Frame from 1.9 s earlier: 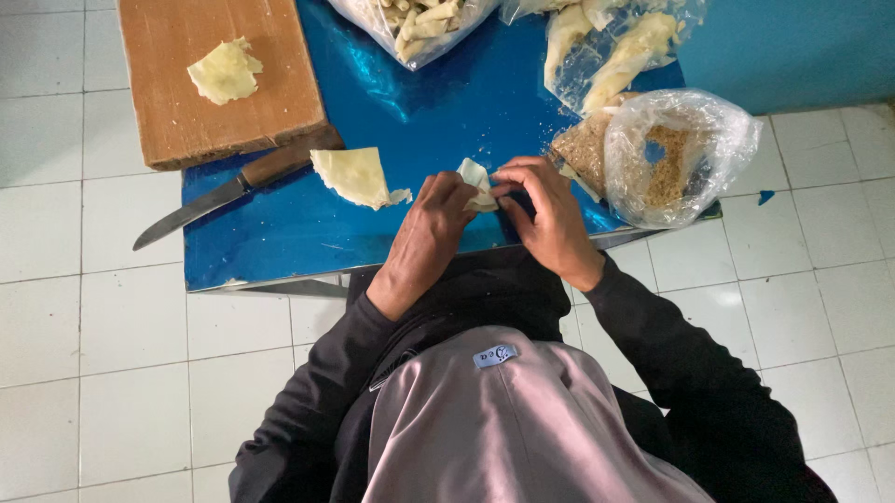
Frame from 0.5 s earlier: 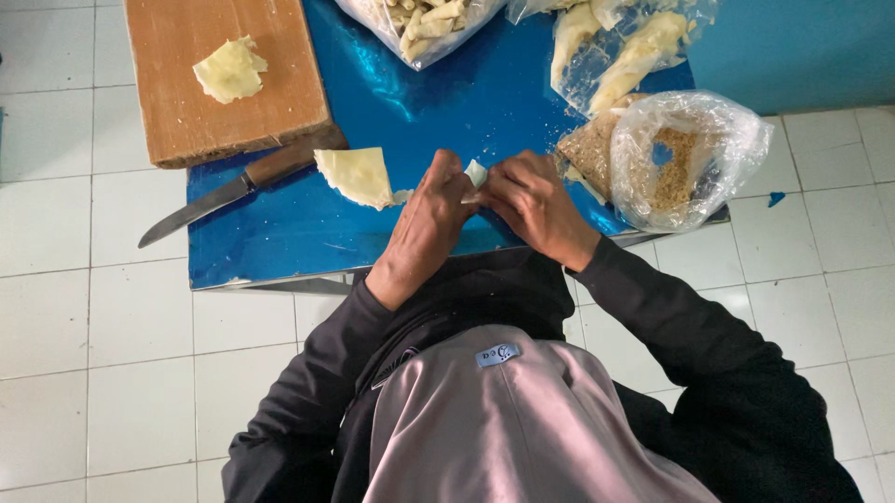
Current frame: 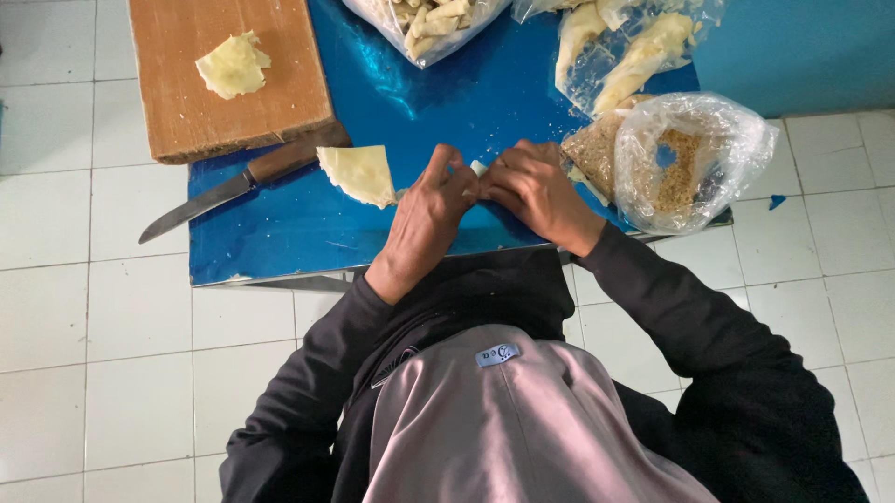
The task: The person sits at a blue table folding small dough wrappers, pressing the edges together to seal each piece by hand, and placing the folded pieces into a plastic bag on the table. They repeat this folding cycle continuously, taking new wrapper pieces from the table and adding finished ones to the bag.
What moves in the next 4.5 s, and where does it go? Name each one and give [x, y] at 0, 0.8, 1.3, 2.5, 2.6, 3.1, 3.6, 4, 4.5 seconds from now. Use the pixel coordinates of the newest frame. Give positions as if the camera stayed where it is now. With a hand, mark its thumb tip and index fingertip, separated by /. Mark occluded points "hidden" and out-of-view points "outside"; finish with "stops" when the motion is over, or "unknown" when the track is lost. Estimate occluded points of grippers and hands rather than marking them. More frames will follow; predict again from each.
stack of dough wrappers: [359, 172] [359, 172] [359, 172] [378, 164] [387, 159] [430, 150] [429, 168] [439, 165] [418, 174]
thin dough wrapper: hidden hidden hidden hidden hidden hidden [458, 153] [454, 176] [489, 150]
left hand: [469, 194]/[472, 191] [469, 186]/[464, 172] [466, 174]/[461, 159] [364, 168]/[346, 170] [375, 154]/[361, 157] [430, 168]/[415, 166] [427, 171]/[404, 161] [458, 178]/[425, 151] [411, 176]/[388, 151]
right hand: [483, 194]/[484, 187] [482, 190]/[487, 175] [500, 184]/[479, 167] outside [437, 99]/[431, 89] [446, 170]/[449, 167] [481, 160]/[475, 159] [461, 176]/[464, 177] [517, 147]/[513, 145]

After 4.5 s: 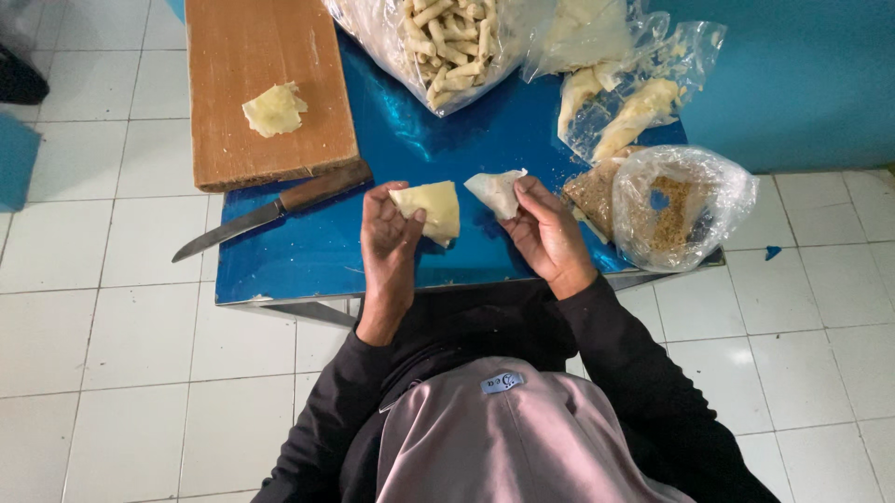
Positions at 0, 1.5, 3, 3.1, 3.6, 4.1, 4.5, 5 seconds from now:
stack of dough wrappers: [431, 210] [376, 214] [365, 215] stops
thin dough wrapper: hidden [512, 152] [483, 218] stops
thin dough wrapper: [496, 191] [479, 213] [479, 213] [479, 213] [479, 213] [479, 213] [479, 213] hidden
left hand: [424, 212]/[404, 188] [370, 216]/[348, 181] [457, 235]/[446, 229] [456, 235]/[445, 229] [459, 235]/[461, 205] stops
right hand: [523, 189]/[519, 187] [521, 171]/[525, 169] [608, 111]/[580, 121] [609, 108]/[579, 126] [526, 219]/[477, 209] [532, 213]/[478, 205] [535, 198]/[482, 184] [673, 184]/[648, 187]

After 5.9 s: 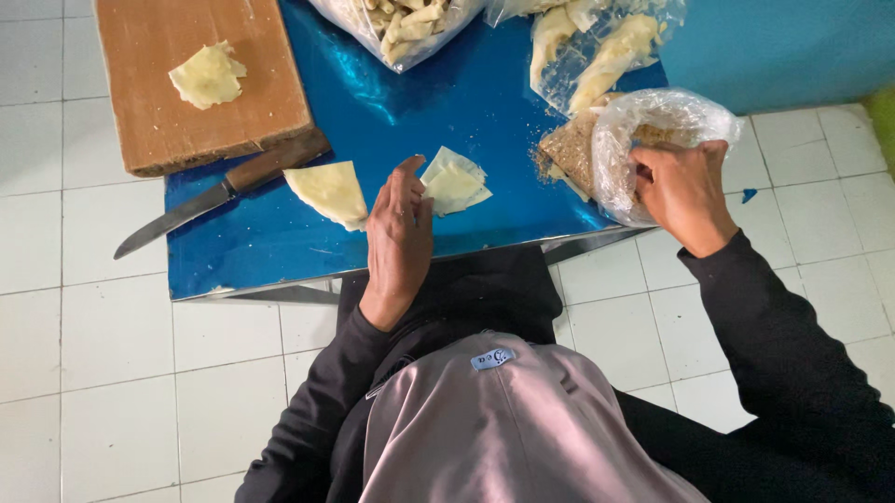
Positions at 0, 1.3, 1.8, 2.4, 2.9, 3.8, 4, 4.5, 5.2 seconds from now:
left hand: [425, 200]/[418, 155] [454, 214]/[450, 167] [447, 202]/[449, 168] [454, 209]/[455, 186] [442, 189]/[447, 183] [449, 179]/[445, 181] stops
right hand: [628, 176]/[633, 172] [513, 215]/[475, 191] [518, 190]/[504, 178] [486, 190]/[481, 181] [467, 190]/[466, 182] [475, 181]/[472, 167] [469, 193]/[465, 171] [460, 188]/[464, 166] [471, 191]/[469, 161]

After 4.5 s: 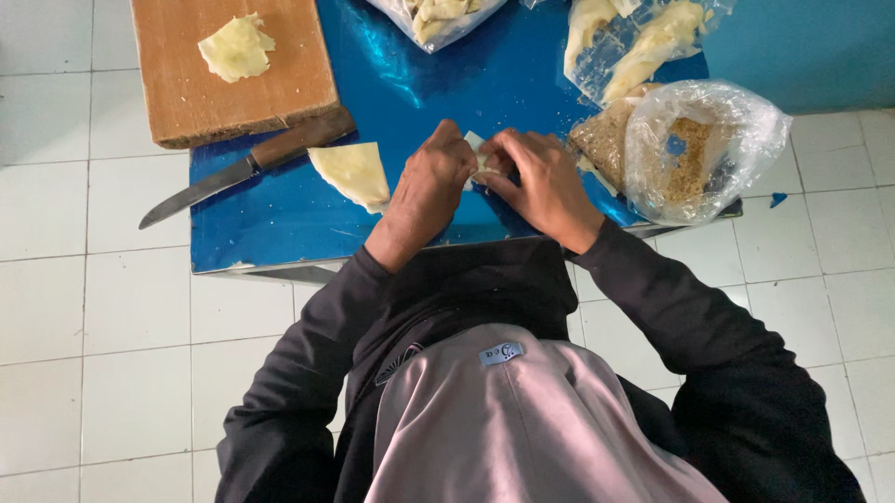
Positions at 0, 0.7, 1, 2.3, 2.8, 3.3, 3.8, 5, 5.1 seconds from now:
thin dough wrapper: [481, 163] [482, 161] [481, 161] [477, 168] [473, 165] [471, 164] [472, 163] [477, 147] [496, 141]
left hand: [473, 162]/[466, 166] [471, 162]/[467, 166] [470, 163]/[467, 166] [474, 163]/[469, 165] [465, 157]/[467, 159] [472, 166]/[468, 162] [467, 173]/[470, 152] [462, 201]/[468, 181] [464, 199]/[469, 180]
right hand: [482, 176]/[488, 154] [493, 179]/[493, 149] [491, 177]/[499, 142] [485, 173]/[488, 168] [481, 176]/[487, 169] [483, 170]/[491, 160] [484, 163]/[489, 157] [486, 149]/[485, 141] [503, 145]/[504, 135]

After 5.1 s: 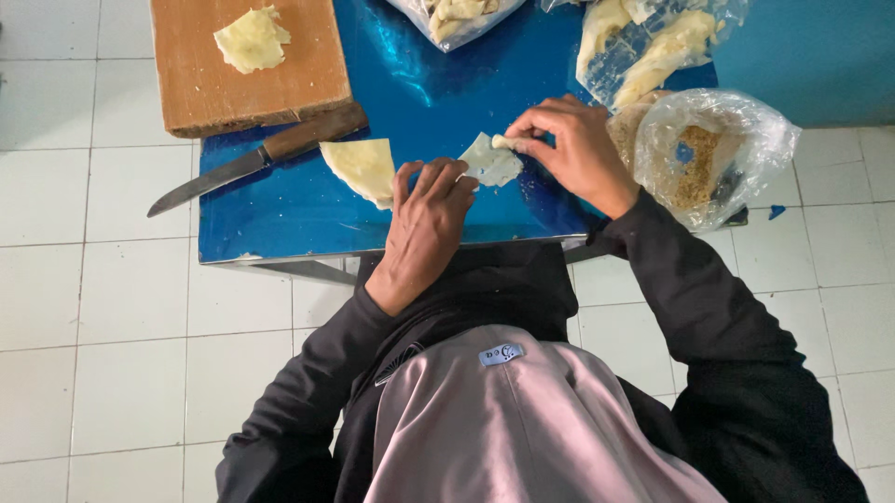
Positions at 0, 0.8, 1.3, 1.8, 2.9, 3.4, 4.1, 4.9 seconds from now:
thin dough wrapper: [503, 142] [481, 177] [489, 154] hidden hidden hidden hidden hidden
left hand: [470, 199]/[476, 180] [481, 177]/[477, 170] [458, 174]/[435, 157] [466, 167]/[457, 151] [462, 166]/[457, 132] [474, 167]/[470, 136] [479, 192]/[477, 154] [483, 194]/[485, 158]
right hand: [511, 147]/[512, 137] [496, 188]/[502, 169] [499, 147]/[504, 130] [682, 11]/[664, 31] [678, 131]/[680, 128] [495, 180]/[484, 166] [529, 172]/[528, 159] [516, 162]/[511, 150]

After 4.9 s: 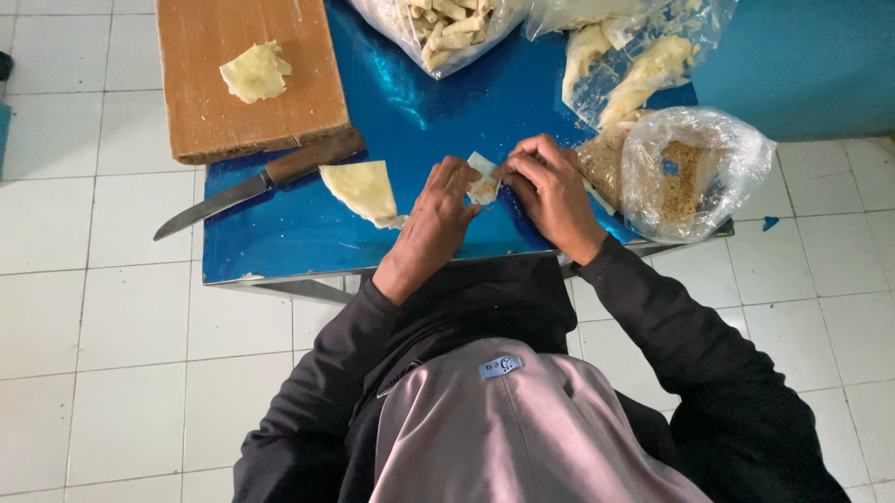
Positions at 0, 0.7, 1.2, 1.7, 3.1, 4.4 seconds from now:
thin dough wrapper: [482, 180] [479, 176] [479, 172] [477, 172] [476, 161] [475, 155]
left hand: [479, 212]/[479, 177] [481, 212]/[478, 180] [470, 171]/[470, 173] [472, 170]/[468, 172] [469, 169]/[473, 152] [373, 183]/[351, 178]
right hand: [509, 180]/[505, 169] [494, 174]/[498, 167] [491, 186]/[483, 176] [481, 191]/[484, 181] [490, 164]/[487, 152] [490, 154]/[475, 155]

